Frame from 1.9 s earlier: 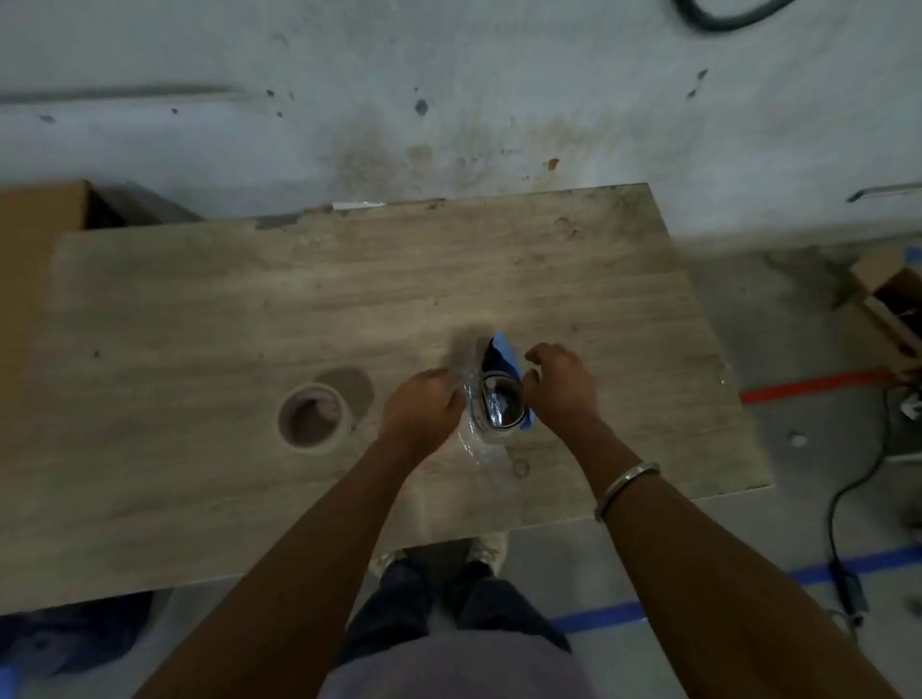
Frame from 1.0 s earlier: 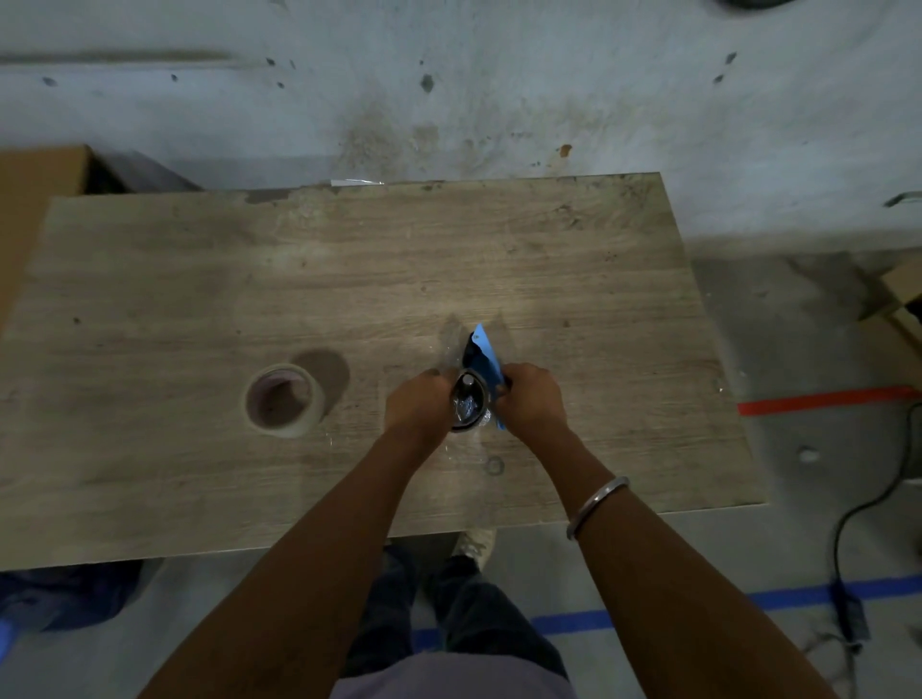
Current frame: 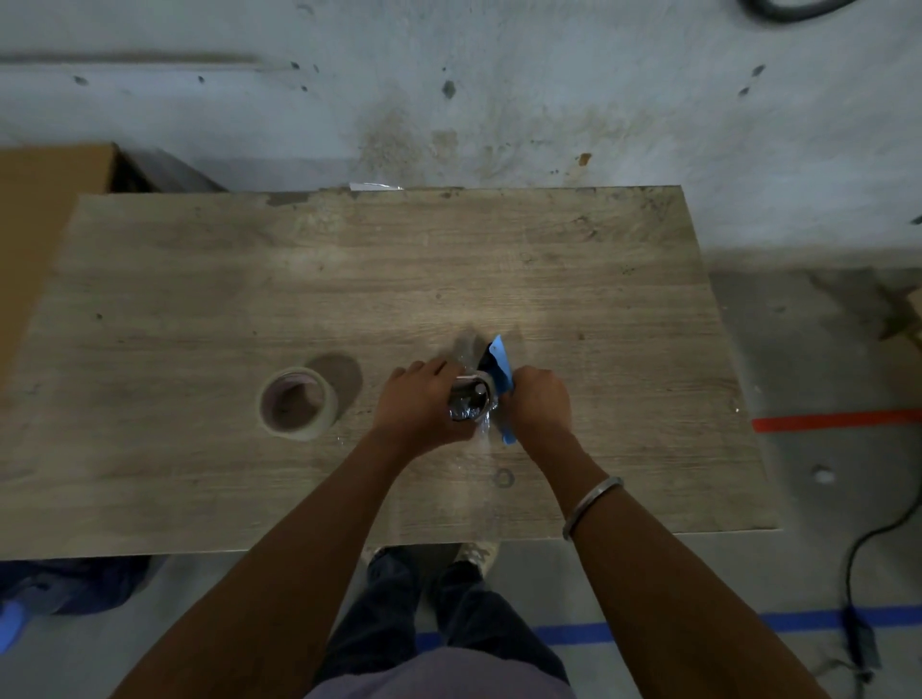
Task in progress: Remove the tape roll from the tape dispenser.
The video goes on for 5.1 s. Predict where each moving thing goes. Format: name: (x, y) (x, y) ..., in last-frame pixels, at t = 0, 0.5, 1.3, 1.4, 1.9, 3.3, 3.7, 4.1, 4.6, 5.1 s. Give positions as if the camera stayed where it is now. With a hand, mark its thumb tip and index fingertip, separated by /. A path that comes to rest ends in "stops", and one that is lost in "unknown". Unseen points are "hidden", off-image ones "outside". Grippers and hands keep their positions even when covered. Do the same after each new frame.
blue tape dispenser: (497, 380) (488, 385) (525, 390) (525, 390) (525, 390) (525, 390) (525, 390) (482, 390) (486, 389) (488, 394)
nearly empty tape roll with blue print: (471, 398) (430, 366) (130, 333) (109, 335) (52, 340) (59, 350) stops
full roll of clear tape: (297, 404) (297, 404) (297, 404) (297, 404) (297, 404) (297, 404) (305, 401) (302, 403) (320, 402) (407, 377)
left hand: (474, 421)/(458, 373) (455, 393)/(418, 341) (157, 352)/(107, 322) (133, 354)/(80, 323) (79, 356)/(27, 334) (238, 341)/(197, 296) (295, 393)/(270, 361) (281, 406)/(258, 401) (292, 410)/(289, 408) (387, 372)/(376, 381)
right hand: (515, 392)/(515, 393) (486, 351)/(504, 351) (228, 311)/(233, 300) (198, 312)/(204, 302) (130, 312)/(134, 301) (262, 334)/(293, 269) (417, 357)/(446, 309) (480, 367)/(501, 324) (491, 364)/(510, 330) (512, 363)/(529, 345)

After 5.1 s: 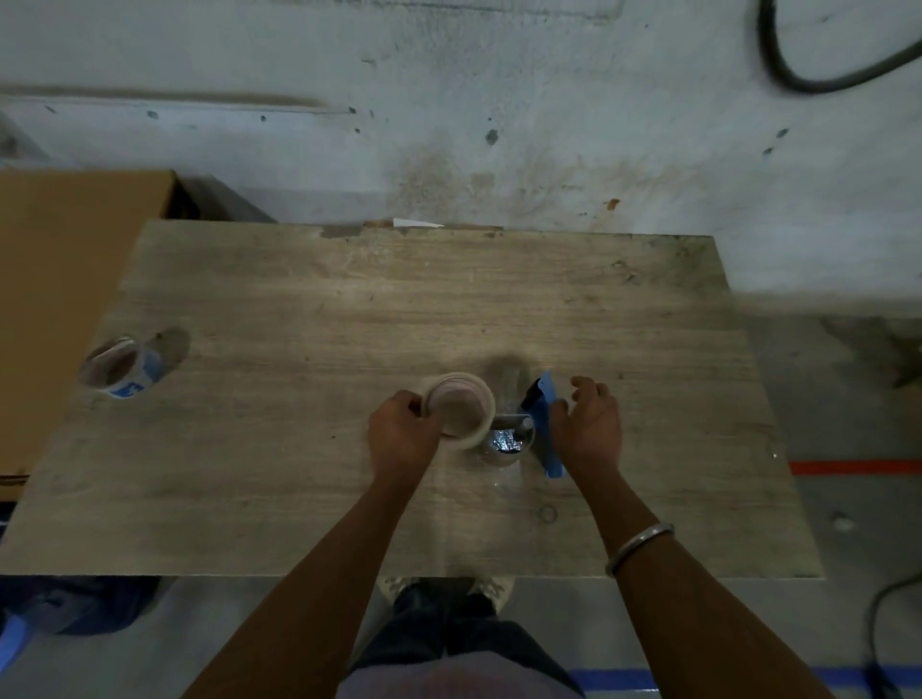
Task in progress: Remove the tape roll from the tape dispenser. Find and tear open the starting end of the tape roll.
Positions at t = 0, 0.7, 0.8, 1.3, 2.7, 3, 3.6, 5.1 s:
blue tape dispenser: (534, 429) (539, 411) (539, 411) (537, 410) (536, 414) (543, 415) (500, 444) (485, 424)
full roll of clear tape: (458, 409) (511, 426) (509, 428) (506, 428) (502, 433) (511, 434) (522, 435) (501, 386)
left hand: (441, 405)/(430, 413) (492, 416)/(485, 417) (492, 420)/(486, 417) (488, 416)/(477, 411) (487, 419)/(480, 428) (470, 402)/(479, 426) (494, 396)/(500, 410) (452, 376)/(470, 384)
right hand: (560, 400)/(574, 383) (531, 410)/(551, 431) (532, 412)/(552, 436) (531, 411)/(547, 433) (519, 430)/(557, 415) (529, 431)/(556, 427) (526, 436)/(510, 439) (515, 385)/(512, 356)

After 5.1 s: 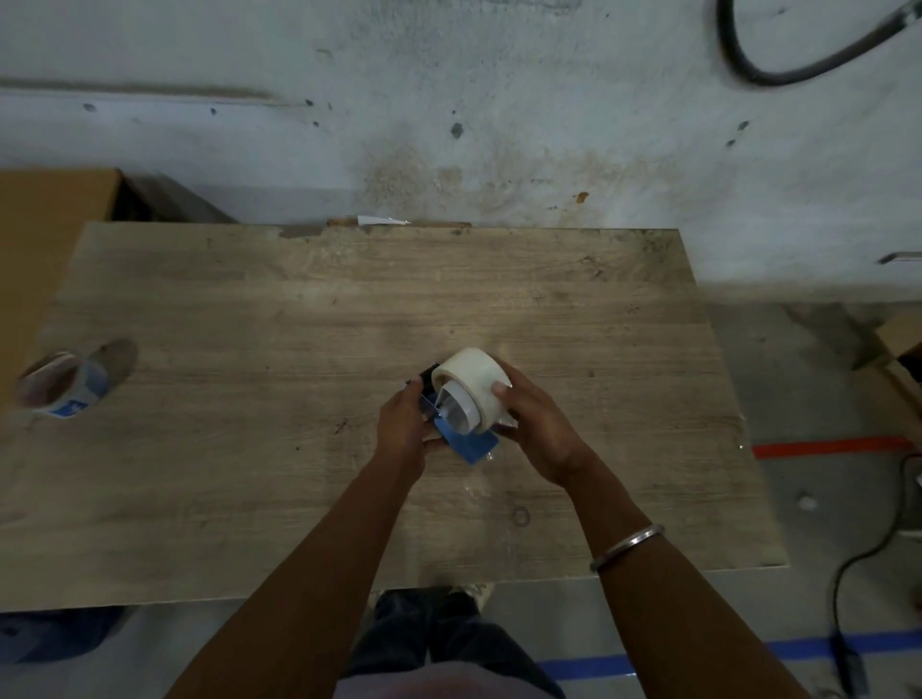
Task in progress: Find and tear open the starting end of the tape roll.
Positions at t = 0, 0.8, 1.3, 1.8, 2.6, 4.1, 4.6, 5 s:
blue tape dispenser: (455, 429) (449, 425) (445, 419) (442, 405) (459, 418) (490, 445) stops
full roll of clear tape: (473, 389) (455, 384) (455, 378) (449, 375) (467, 397) (482, 406) stops
left hand: (421, 381)/(439, 388) (426, 393)/(444, 395) (429, 353)/(455, 379) (423, 360)/(444, 370) (439, 368)/(434, 364) (485, 415)/(480, 382) stops
right hand: (483, 391)/(480, 360) (447, 417)/(463, 385) (446, 407)/(462, 376) (442, 402)/(463, 368) (459, 432)/(478, 409) (494, 402)/(491, 391) (499, 394)/(501, 391) (503, 399)/(504, 404)

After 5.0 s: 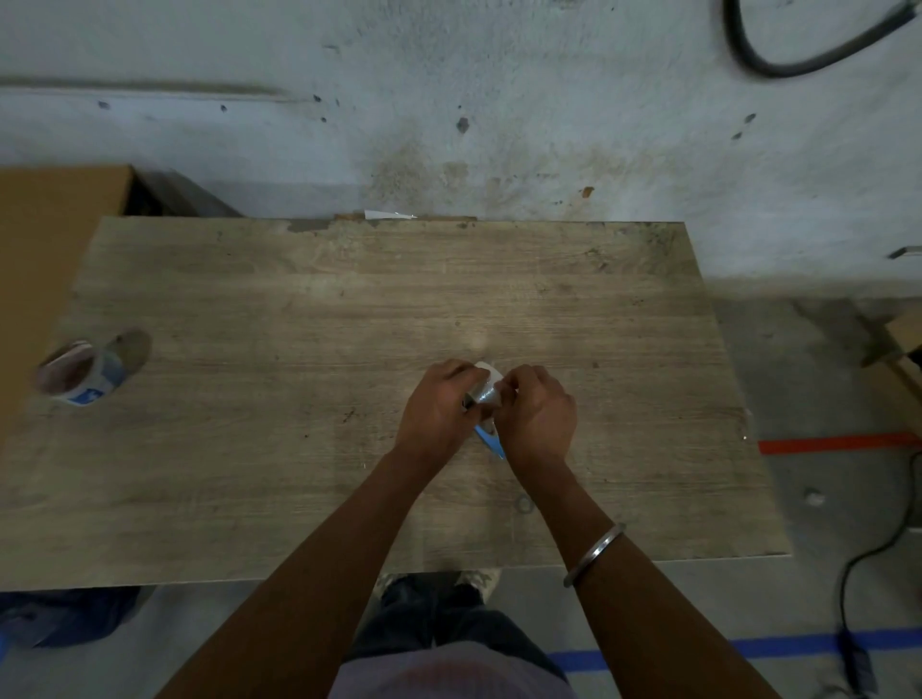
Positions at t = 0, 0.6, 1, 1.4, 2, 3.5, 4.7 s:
full roll of clear tape: (486, 392) (491, 396) (488, 400) (489, 399) (488, 401) (492, 405) (485, 414)
left hand: (489, 408)/(486, 377) (508, 387)/(499, 362) (485, 381)/(485, 378) (484, 403)/(484, 382) (490, 399)/(480, 368) (469, 395)/(472, 386) (465, 394)/(454, 400)
right hand: (507, 387)/(508, 392) (515, 410)/(499, 394) (502, 408)/(495, 397) (509, 410)/(498, 388) (507, 404)/(496, 391) (501, 391)/(491, 382) (493, 404)/(483, 395)

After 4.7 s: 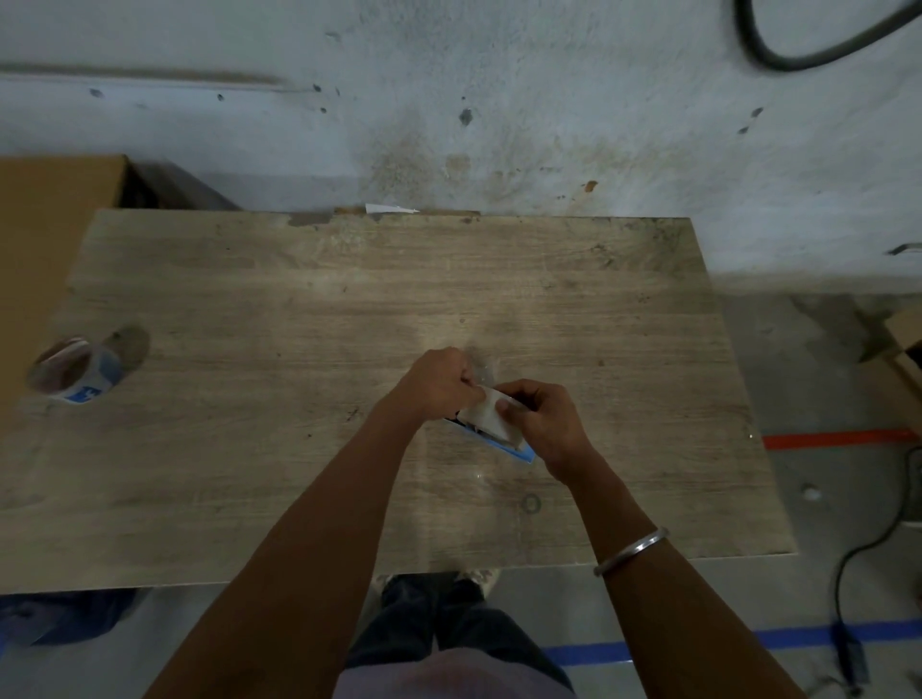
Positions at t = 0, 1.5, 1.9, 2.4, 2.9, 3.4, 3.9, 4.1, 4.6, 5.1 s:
blue tape dispenser: (497, 438) (514, 455) (515, 454) (517, 451) (516, 451) (518, 449) (519, 450) (517, 448) (517, 447) (508, 452)
full roll of clear tape: (493, 414) (507, 420) (509, 418) (509, 415) (509, 413) (514, 413) (514, 415) (513, 414) (513, 418) (507, 426)
left hand: (471, 394)/(460, 400) (505, 421)/(501, 379) (490, 421)/(496, 401) (479, 425)/(489, 414) (470, 433)/(488, 409) (478, 420)/(487, 409) (481, 421)/(486, 408) (479, 407)/(476, 405) (484, 416)/(482, 382) (497, 398)/(494, 401)
right hand: (501, 404)/(491, 395) (524, 422)/(515, 399) (522, 419)/(514, 397) (523, 411)/(512, 391) (523, 406)/(512, 385) (522, 395)/(508, 381) (522, 398)/(506, 385) (522, 399)/(505, 383) (514, 396)/(500, 388) (520, 428)/(498, 403)

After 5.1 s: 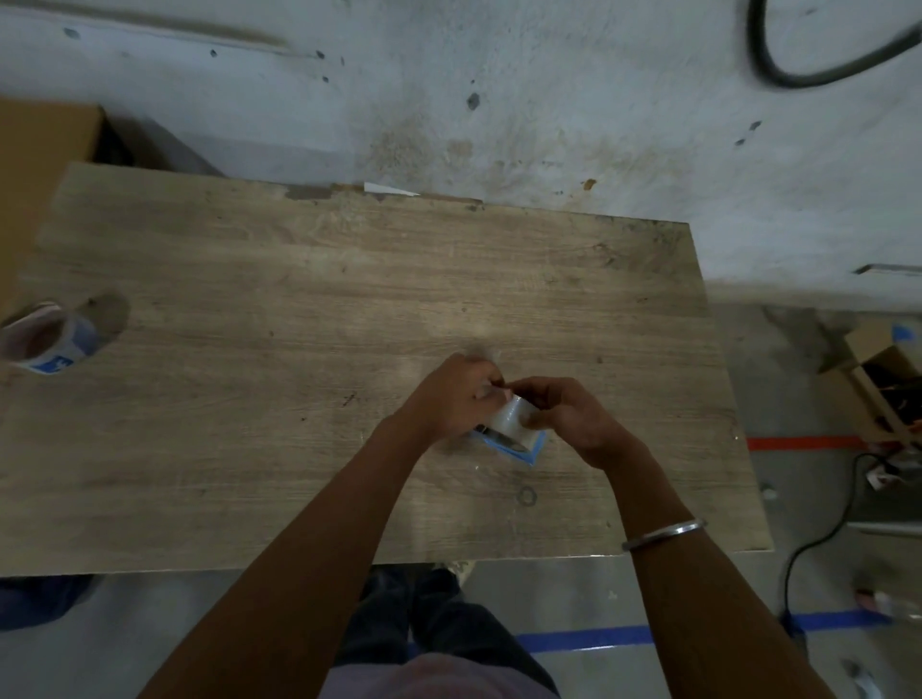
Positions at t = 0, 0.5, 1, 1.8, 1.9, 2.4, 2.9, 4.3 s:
blue tape dispenser: (513, 444) (505, 445) (512, 446) (512, 448) (513, 449) (502, 451) (504, 444) (494, 438)
full roll of clear tape: (513, 418) (508, 422) (513, 423) (512, 423) (514, 426) (496, 411) (502, 416) (481, 403)
left hand: (506, 390)/(501, 393) (489, 400)/(498, 413) (491, 401)/(500, 412) (494, 400)/(503, 408) (493, 404)/(502, 409) (486, 396)/(483, 372) (490, 387)/(503, 376) (486, 382)/(492, 364)
right hand: (525, 421)/(504, 394) (529, 421)/(516, 400) (527, 422)/(517, 403) (526, 421)/(520, 404) (517, 416)/(516, 406) (510, 409)/(510, 398) (511, 407)/(507, 397) (488, 405)/(492, 394)

